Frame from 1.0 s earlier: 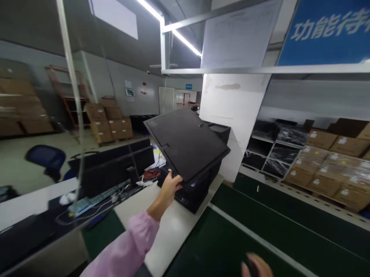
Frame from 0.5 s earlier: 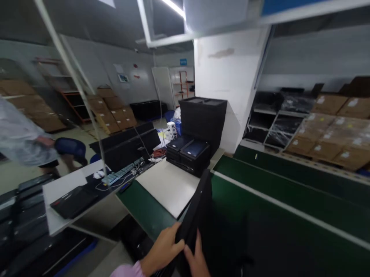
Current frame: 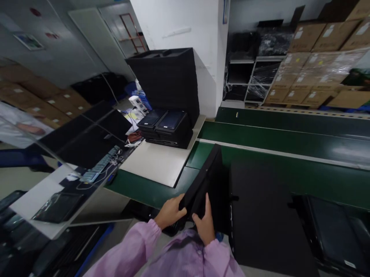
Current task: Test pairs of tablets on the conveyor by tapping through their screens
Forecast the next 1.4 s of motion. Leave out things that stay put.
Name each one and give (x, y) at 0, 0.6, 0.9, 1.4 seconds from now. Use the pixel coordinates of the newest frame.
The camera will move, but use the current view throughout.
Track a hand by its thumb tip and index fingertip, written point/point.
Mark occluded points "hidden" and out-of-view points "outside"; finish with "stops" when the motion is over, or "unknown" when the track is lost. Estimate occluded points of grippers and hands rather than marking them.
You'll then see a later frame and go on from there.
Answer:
black foam pad: (201, 181) (197, 174) (206, 148) (209, 155)
black foam pad with yellow backing: (213, 192) (208, 192) (207, 166) (210, 169)
left hand: (185, 208)/(190, 199) (176, 198)/(183, 185) (185, 175)/(189, 163) (202, 172)/(201, 158)
right hand: (196, 214)/(206, 194) (201, 208)/(199, 200) (198, 178)/(198, 175) (203, 181)/(205, 170)

